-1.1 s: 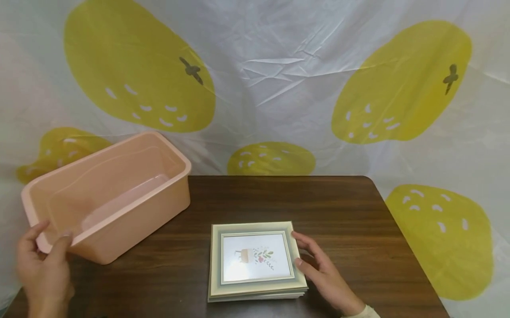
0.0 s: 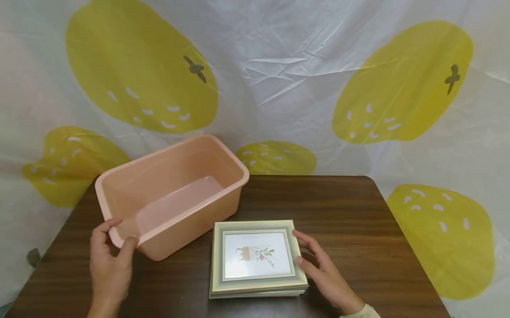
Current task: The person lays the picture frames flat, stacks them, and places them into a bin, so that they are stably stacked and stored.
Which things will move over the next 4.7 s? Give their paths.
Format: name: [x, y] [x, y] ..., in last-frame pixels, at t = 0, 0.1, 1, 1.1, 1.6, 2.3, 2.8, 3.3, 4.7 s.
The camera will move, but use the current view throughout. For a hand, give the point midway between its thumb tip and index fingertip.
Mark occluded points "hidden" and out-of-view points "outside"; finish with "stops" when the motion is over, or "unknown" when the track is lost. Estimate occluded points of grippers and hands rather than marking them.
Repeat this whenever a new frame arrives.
pink plastic bin: [173, 196] [178, 196] [188, 195] stops
left hand: [139, 223] [145, 223] [165, 227] [165, 226] [162, 227] [174, 251] [220, 254] [222, 247] [224, 243]
right hand: [295, 239] [295, 239] [295, 239] [296, 239] [296, 239] [295, 239] [296, 244] [298, 246] [302, 247]

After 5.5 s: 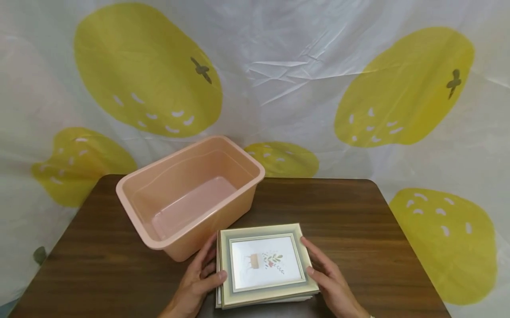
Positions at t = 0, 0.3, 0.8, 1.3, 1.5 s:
right hand: [305, 247] [305, 246] [308, 246] [317, 244] unknown

